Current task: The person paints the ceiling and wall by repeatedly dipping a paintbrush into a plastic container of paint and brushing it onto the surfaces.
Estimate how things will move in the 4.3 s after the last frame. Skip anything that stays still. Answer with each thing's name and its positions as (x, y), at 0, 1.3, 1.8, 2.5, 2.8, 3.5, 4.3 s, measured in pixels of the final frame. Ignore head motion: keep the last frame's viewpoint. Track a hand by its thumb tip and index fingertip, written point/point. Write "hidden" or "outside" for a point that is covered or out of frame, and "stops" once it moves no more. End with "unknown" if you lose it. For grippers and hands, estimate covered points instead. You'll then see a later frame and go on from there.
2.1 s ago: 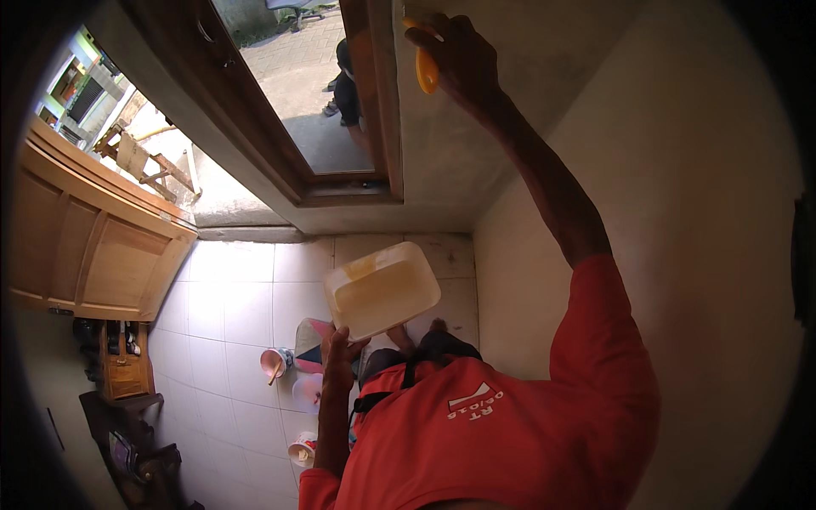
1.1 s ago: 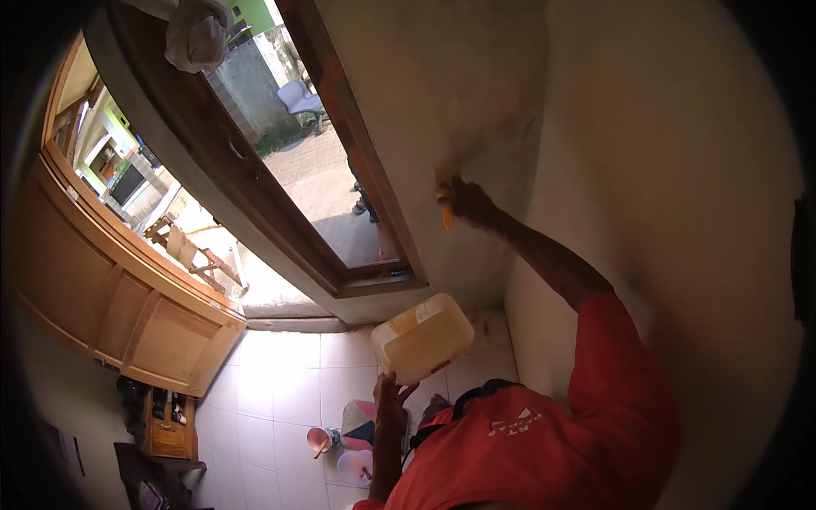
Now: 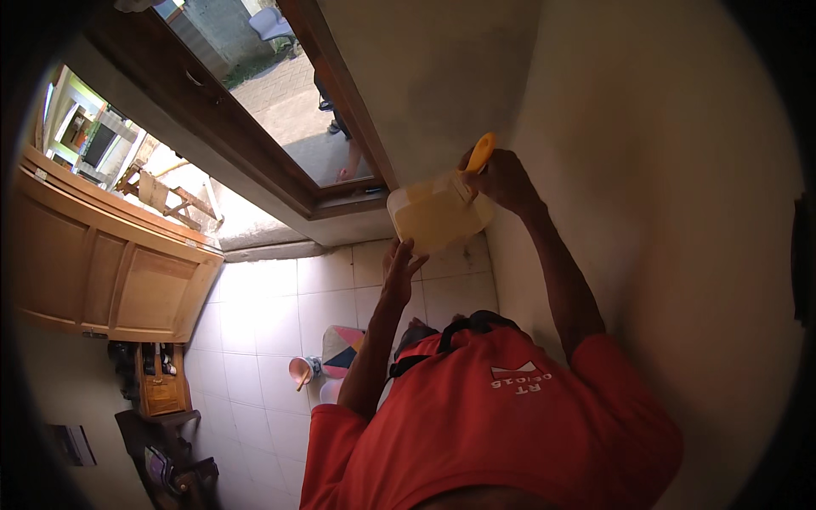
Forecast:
yellow-handled paintbrush: (474, 167) (515, 208) (558, 27) outside (520, 92) (516, 123) (506, 149)
translucent plastic paint container: (439, 212) (453, 192) (432, 192) (414, 211) (414, 210) (407, 214) (405, 216)
left hand: (406, 240)/(413, 235) (422, 217)/(427, 215) (394, 222)/(404, 215) (375, 239)/(385, 234) (376, 237)/(386, 232) (369, 243)/(378, 238) (368, 245)/(377, 240)
right hand: (465, 176)/(467, 171) (527, 207)/(522, 200) (558, 34)/(561, 26) outside (517, 88)/(520, 85) (512, 121)/(519, 116) (505, 147)/(511, 146)

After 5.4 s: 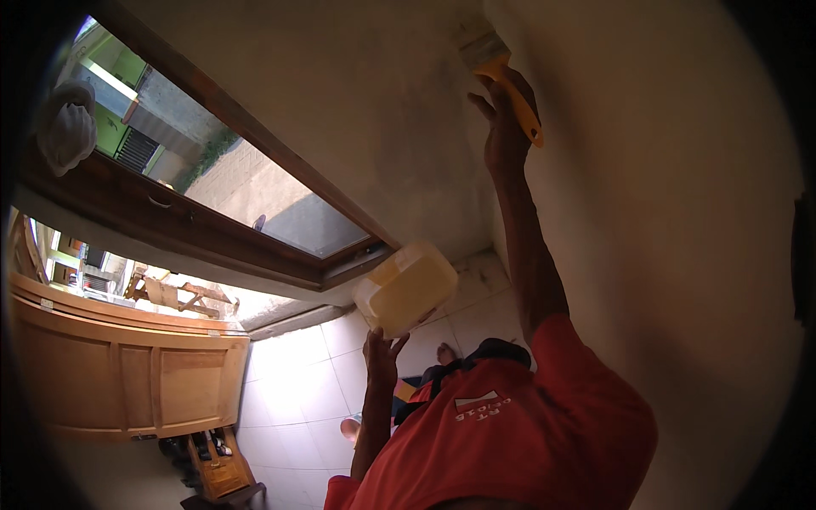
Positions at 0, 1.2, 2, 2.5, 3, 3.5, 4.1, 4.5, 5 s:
yellow-handled paintbrush: (498, 76) (507, 207) (466, 257) (482, 246) (466, 115) (430, 40) (461, 171) outside (475, 113)
translucent plastic paint container: (405, 289) (413, 283) (438, 271) (424, 253) (406, 268) (398, 277) stops
left hand: (374, 331)/(384, 319) (385, 323)/(392, 312) (412, 303)/(420, 295) (398, 288)/(405, 276) (379, 307)/(386, 294) (372, 317)/(379, 305) stops
right hand: (497, 98)/(499, 81) (506, 205)/(507, 199) (457, 263)/(461, 255) (498, 242)/(484, 237) (471, 126)/(471, 108) (424, 49)/(428, 31) (460, 170)/(463, 161) (439, 8)/outside (473, 117)/(478, 103)

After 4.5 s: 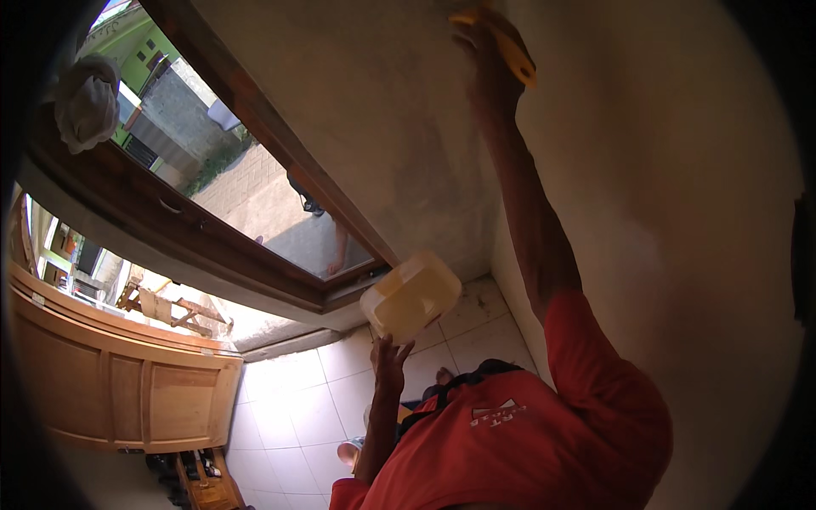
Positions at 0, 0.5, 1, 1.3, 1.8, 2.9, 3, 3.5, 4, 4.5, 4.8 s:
yellow-handled paintbrush: (485, 28) (494, 137) (501, 200) (497, 119) (483, 192) (493, 220) (493, 224) (497, 179) (505, 191) (505, 228) (499, 151)
translucent plastic paint container: (411, 297) (413, 299) (413, 301) (413, 300) (407, 306) (403, 311) stops
left hand: (384, 337)/(391, 327) (384, 337)/(391, 329) (387, 340)/(391, 329) (387, 338)/(391, 328) (380, 343)/(387, 335) (378, 348)/(381, 340) stops
right hand: (478, 37)/(482, 22) (492, 140)/(495, 127) (499, 198)/(502, 192) (496, 132)/(497, 118) (482, 193)/(486, 184) (495, 219)/(497, 213) (494, 223)/(496, 218) (501, 194)/(503, 183) (504, 191)/(508, 186) (506, 222)/(509, 219) (504, 154)/(505, 145)

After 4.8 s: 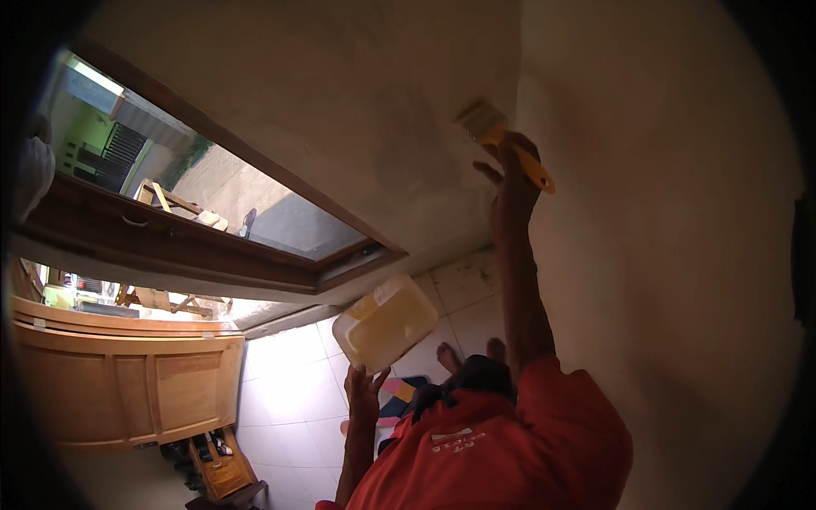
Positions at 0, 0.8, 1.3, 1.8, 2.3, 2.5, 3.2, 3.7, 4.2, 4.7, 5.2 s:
yellow-handled paintbrush: (502, 143) (501, 152) (495, 162) (496, 183) (476, 283) (474, 291) (504, 299) (502, 276) (422, 150) (375, 63) outside
translucent plastic paint container: (385, 323) (387, 322) (392, 324) (399, 332) (441, 303) (454, 301) (456, 297) (440, 281) (416, 298) (406, 303) (406, 307)
left hand: (359, 367)/(365, 351) (363, 364)/(369, 350) (365, 370)/(371, 353) (373, 375)/(378, 360) (415, 346)/(420, 323) (429, 345)/(431, 319) (429, 341)/(430, 319) (411, 328)/(418, 312) (388, 346)/(396, 326) (381, 351)/(390, 335) (381, 352)/(390, 338)
right hand: (508, 147)/(511, 134) (501, 149)/(504, 140) (501, 168)/(504, 153) (500, 186)/(502, 175) (473, 291)/(471, 281) (471, 296)/(470, 287) (508, 301)/(502, 290) (529, 272)/(514, 261) (430, 165)/(417, 148) (414, 92)/(374, 85) outside

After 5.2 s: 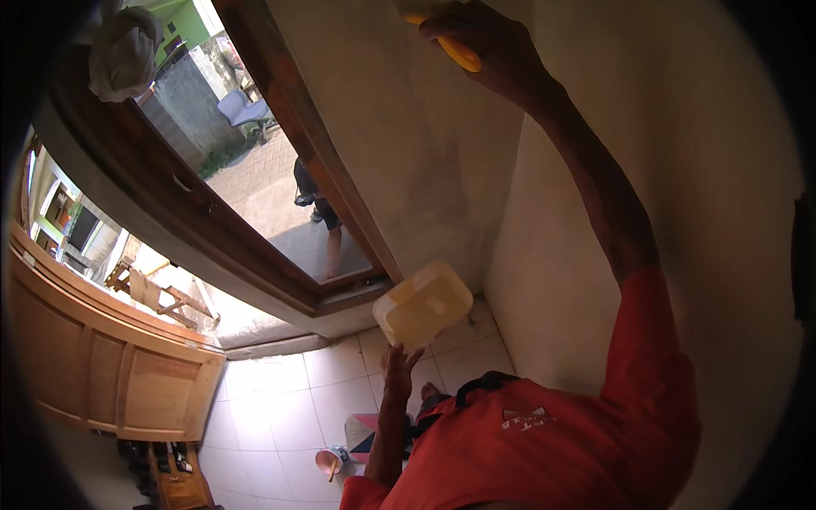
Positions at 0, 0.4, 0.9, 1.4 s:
yellow-handled paintbrush: (430, 28) (434, 173) (446, 156) (469, 76)
right hand: (450, 58)/(436, 47) (443, 179)/(429, 171) (457, 178)/(441, 164) (477, 104)/(462, 92)

